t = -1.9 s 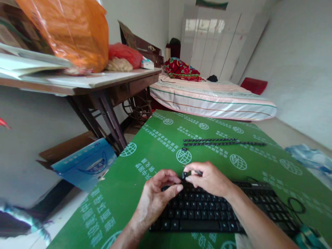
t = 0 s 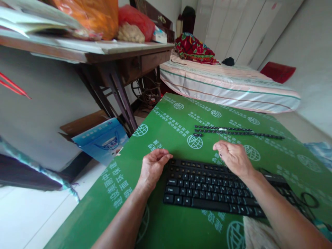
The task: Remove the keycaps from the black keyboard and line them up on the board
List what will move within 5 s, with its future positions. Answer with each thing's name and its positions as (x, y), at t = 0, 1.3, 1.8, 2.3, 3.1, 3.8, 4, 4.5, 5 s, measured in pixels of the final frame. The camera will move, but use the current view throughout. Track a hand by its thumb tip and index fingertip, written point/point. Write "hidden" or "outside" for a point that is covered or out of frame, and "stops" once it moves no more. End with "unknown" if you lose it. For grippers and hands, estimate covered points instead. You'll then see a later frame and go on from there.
wire keycap puller with black handle: (220, 153) (193, 169) (193, 172) (192, 170) (195, 171) (202, 171) (204, 170) (209, 173) (213, 173)
left hand: (172, 156)/(169, 155) (173, 158)/(170, 156) (173, 158)/(170, 156) (173, 157)/(170, 155) (185, 185)/(189, 176) (187, 180)/(190, 176) (188, 180)/(190, 175) (189, 175)/(192, 174) (191, 175)/(189, 170)
right hand: (216, 144)/(214, 152) (180, 174)/(184, 178) (181, 176)/(184, 182) (179, 173)/(184, 178) (187, 170)/(189, 173) (191, 169)/(197, 174) (192, 167)/(198, 174) (194, 169)/(198, 174) (202, 168)/(195, 167)

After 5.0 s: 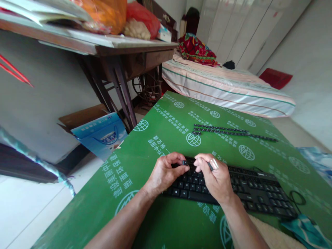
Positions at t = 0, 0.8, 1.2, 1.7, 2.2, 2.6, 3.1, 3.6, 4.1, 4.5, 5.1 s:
wire keycap puller with black handle: (211, 166) (207, 160) (209, 134) (208, 132) (207, 133) (207, 133) (221, 131) (217, 167) (203, 165) (197, 165) (197, 165)
black keycap: (185, 163) (192, 160) (204, 133) (202, 133) (202, 133) (202, 132) (204, 133) stops
left hand: (189, 168)/(187, 164) (191, 171)/(185, 159) (183, 157)/(179, 154) (180, 155)/(178, 153) (180, 155)/(178, 153) (180, 155)/(178, 153) (179, 152)/(176, 152) (181, 158)/(181, 154) (179, 157)/(180, 154) (180, 159)/(181, 155) (182, 164)/(185, 160)
right hand: (200, 161)/(193, 160) (196, 162)/(192, 161) (205, 137)/(203, 135) (203, 135)/(202, 132) (204, 135)/(203, 132) (204, 136)/(202, 131) (217, 127)/(213, 132) (214, 158)/(210, 164) (188, 169)/(191, 172) (185, 171)/(188, 174) (186, 166)/(189, 171)

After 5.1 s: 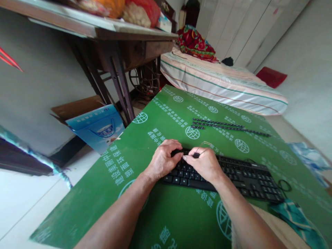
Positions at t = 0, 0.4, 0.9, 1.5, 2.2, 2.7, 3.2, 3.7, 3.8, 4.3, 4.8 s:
wire keycap puller with black handle: (196, 156) (198, 158) (203, 159) (206, 159) (206, 161) (202, 160) (210, 129) (209, 126) stops
black keycap: hidden hidden hidden (188, 158) (189, 153) (191, 156) (206, 129) (205, 127) stops
left hand: (181, 154)/(185, 151) (188, 162)/(193, 159) (190, 164)/(193, 162) (188, 161)/(192, 160) (190, 159)/(186, 156) (191, 160)/(188, 157) (188, 157)/(186, 156) stops
right hand: (185, 156)/(188, 161) (191, 157)/(194, 160) (194, 157)/(198, 160) (193, 155)/(198, 161) (196, 158)/(190, 153) (193, 160)/(186, 157) (208, 132)/(206, 129) (207, 128)/(205, 126) stops

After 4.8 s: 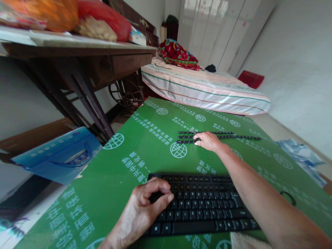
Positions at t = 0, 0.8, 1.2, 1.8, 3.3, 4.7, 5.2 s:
wire keycap puller with black handle: (198, 140) (220, 178) (213, 193) (191, 189) (195, 195) (213, 196) (196, 205)
left hand: (171, 196)/(170, 196) (168, 189)/(166, 190) (166, 187)/(167, 183) (165, 188)/(167, 186) (179, 200)/(184, 198) (180, 199)/(178, 193) (182, 204)/(178, 197)
right hand: (196, 144)/(194, 139) (215, 166)/(214, 177) (199, 200)/(200, 197) (180, 193)/(181, 198) (186, 195)/(189, 199) (201, 186)/(193, 186) (186, 204)/(175, 194)

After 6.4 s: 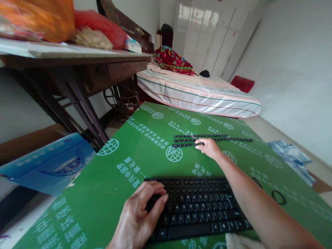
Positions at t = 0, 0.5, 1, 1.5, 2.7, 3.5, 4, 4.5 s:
wire keycap puller with black handle: (200, 144) (199, 143) (199, 143) (212, 152) (188, 193) (193, 191) stops
left hand: (165, 198)/(165, 192) (165, 199)/(166, 193) (164, 198)/(165, 191) (164, 194)/(164, 189) (166, 196)/(166, 192) (182, 208)/(184, 199) (184, 204)/(185, 199) (182, 203)/(185, 198)
right hand: (196, 148)/(195, 144) (195, 147)/(194, 143) (195, 147)/(194, 142) (210, 144)/(205, 148) (173, 208)/(180, 208) (178, 203)/(182, 204) (184, 200)/(184, 203) (186, 195)/(186, 194)

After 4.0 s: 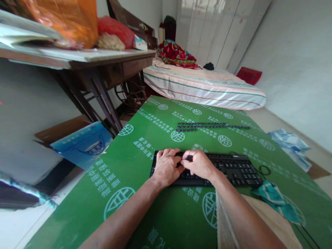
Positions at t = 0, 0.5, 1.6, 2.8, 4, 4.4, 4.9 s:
wire keycap puller with black handle: (189, 158) (188, 158) (195, 158) (188, 161) (202, 131) (200, 129) (199, 128)
black keycap: hidden hidden hidden (180, 155) (199, 131) (198, 129) (196, 129)
left hand: (183, 166)/(184, 164) (182, 166)/(184, 164) (182, 164)/(185, 161) (181, 159)/(179, 156) (177, 158)/(177, 154) stops
right hand: (182, 162)/(182, 164) (184, 161)/(184, 160) (187, 159)/(191, 161) (187, 157)/(177, 152) (200, 135)/(198, 132) (199, 132)/(197, 130) (197, 131)/(196, 129)

